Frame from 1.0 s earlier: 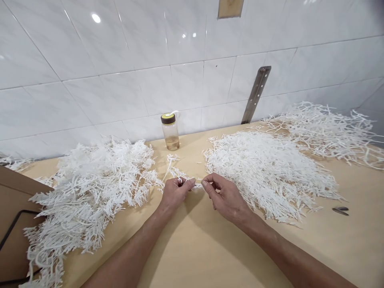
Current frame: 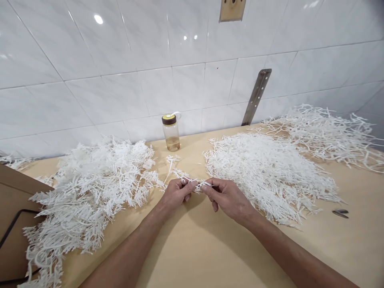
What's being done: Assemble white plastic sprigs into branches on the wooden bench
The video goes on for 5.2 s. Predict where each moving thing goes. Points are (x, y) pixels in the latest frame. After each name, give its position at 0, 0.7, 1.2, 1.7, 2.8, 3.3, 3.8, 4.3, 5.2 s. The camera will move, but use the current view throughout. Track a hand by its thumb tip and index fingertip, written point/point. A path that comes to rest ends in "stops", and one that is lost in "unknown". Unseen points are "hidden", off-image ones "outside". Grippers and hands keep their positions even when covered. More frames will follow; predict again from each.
left hand: (198, 181)/(190, 195) (197, 179)/(194, 188) (206, 191)/(202, 197) (206, 190)/(201, 197) (205, 184)/(200, 193) (205, 184)/(199, 194) (201, 182)/(192, 193) (202, 185)/(197, 195) (208, 186)/(201, 194)
right hand: (202, 187)/(203, 196) (201, 188)/(202, 196) (205, 195)/(211, 203) (205, 192)/(211, 199) (211, 185)/(210, 190) (210, 188)/(208, 191) (231, 169)/(233, 175) (208, 187)/(202, 182) (211, 190)/(215, 199)

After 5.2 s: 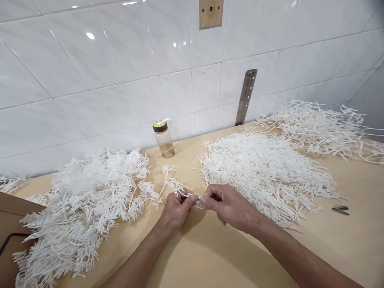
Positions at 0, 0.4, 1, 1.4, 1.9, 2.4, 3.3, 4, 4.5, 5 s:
sparse white plastic branch: (176, 186) (173, 183) (174, 186) (171, 186) (171, 186) (169, 186) (166, 186) (169, 186) (169, 186) (173, 184)
left hand: (200, 194)/(195, 203) (189, 187)/(182, 198) (196, 193)/(194, 204) (195, 192)/(193, 203) (195, 194)/(194, 202) (192, 193)/(191, 199) (188, 188)/(183, 199) (192, 190)/(189, 199) (193, 190)/(191, 198) (196, 190)/(190, 199)
right hand: (203, 198)/(208, 208) (220, 181)/(220, 186) (196, 198)/(193, 199) (197, 197)/(200, 204) (201, 198)/(203, 208) (199, 195)/(202, 203) (221, 176)/(219, 175) (192, 198)/(188, 201) (192, 197)/(191, 200) (197, 197)/(198, 203)

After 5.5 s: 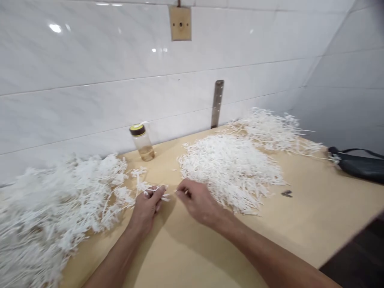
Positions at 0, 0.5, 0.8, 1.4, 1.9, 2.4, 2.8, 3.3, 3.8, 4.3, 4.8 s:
sparse white plastic branch: (143, 186) (143, 189) (144, 190) (139, 189) (142, 189) (142, 189) (142, 190) (145, 190) (148, 191) (146, 192) (148, 200)
left hand: (166, 186)/(158, 200) (165, 188)/(161, 202) (168, 190)/(165, 202) (162, 188)/(158, 199) (164, 188)/(161, 198) (165, 189)/(161, 198) (167, 191)/(163, 200) (173, 199)/(173, 204) (178, 210)/(181, 213) (174, 210)/(178, 211) (173, 209)/(176, 193)
right hand: (178, 193)/(177, 196) (181, 186)/(179, 184) (170, 200)/(171, 207) (158, 234)/(161, 243) (166, 201)/(168, 206) (161, 206)/(167, 215) (162, 211)/(169, 220) (183, 182)/(183, 186) (210, 159)/(212, 163) (172, 207)/(166, 198) (178, 188)/(178, 190)

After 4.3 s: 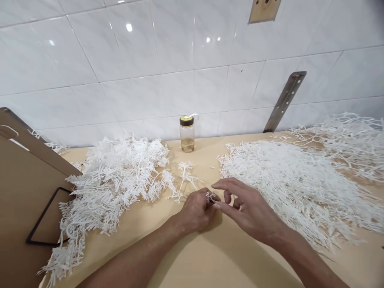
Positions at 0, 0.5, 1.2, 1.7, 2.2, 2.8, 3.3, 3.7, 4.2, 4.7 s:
sparse white plastic branch: (189, 178) (192, 186) (207, 180) (211, 191) (217, 184) (220, 181) (230, 169) (220, 182) outside hidden
left hand: (216, 205)/(220, 208) (215, 203)/(222, 189) (200, 193)/(208, 181) (201, 188)/(209, 183) (212, 198)/(221, 185) (212, 201)/(223, 185) (205, 192)/(211, 183) (212, 191)/(211, 189) (211, 190)/(211, 189) (207, 195)/(218, 195)
right hand: (219, 201)/(213, 190) (227, 185)/(225, 187) (220, 188)/(223, 195) (220, 190)/(219, 195) (220, 187)/(217, 186) (227, 181)/(223, 182) (231, 179)/(233, 178) (231, 196)/(228, 192) outside (232, 179)/(232, 177)

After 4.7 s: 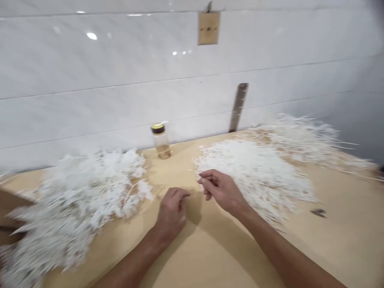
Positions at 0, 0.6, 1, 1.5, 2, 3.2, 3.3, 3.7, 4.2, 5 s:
bushy white plastic branch: (132, 193) (132, 198) (149, 209) (180, 209) (180, 208) (168, 205) (168, 206) (167, 207) (167, 205) (170, 207)
left hand: (180, 200)/(190, 197) (141, 195)/(142, 190) (178, 213)/(186, 212) (181, 183)/(182, 174) (174, 195)/(177, 199) (161, 187)/(157, 195) (161, 188)/(158, 195) (161, 183)/(160, 192) (176, 179)/(175, 184) (185, 189)/(182, 182)
right hand: (198, 180)/(200, 179) (193, 190)/(192, 189) (191, 192)/(191, 189) (196, 198)/(189, 194) (193, 194)/(190, 194) (195, 187)/(195, 189) (193, 188)/(195, 190) (192, 191)/(193, 191) (197, 186)/(196, 187) (196, 189)/(194, 190)

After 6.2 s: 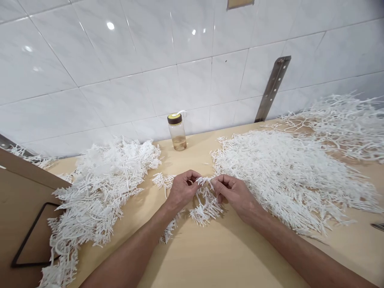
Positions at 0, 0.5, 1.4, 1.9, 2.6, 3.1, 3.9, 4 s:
bushy white plastic branch: (193, 202) (191, 207) (188, 210) (189, 211) (191, 213) (195, 217) (191, 224) (191, 222)
left hand: (206, 182)/(203, 182) (202, 179)/(205, 175) (207, 186)/(208, 187) (207, 185)/(201, 188) (208, 185)/(203, 191) (212, 185)/(205, 191) (215, 194)/(203, 201) (215, 194)/(203, 200)
right hand: (212, 180)/(214, 190) (213, 180)/(211, 187) (214, 184)/(213, 185) (214, 183)/(212, 184) (218, 179)/(217, 182) (215, 183)/(214, 188) (218, 191)/(215, 193) (218, 190)/(215, 193)

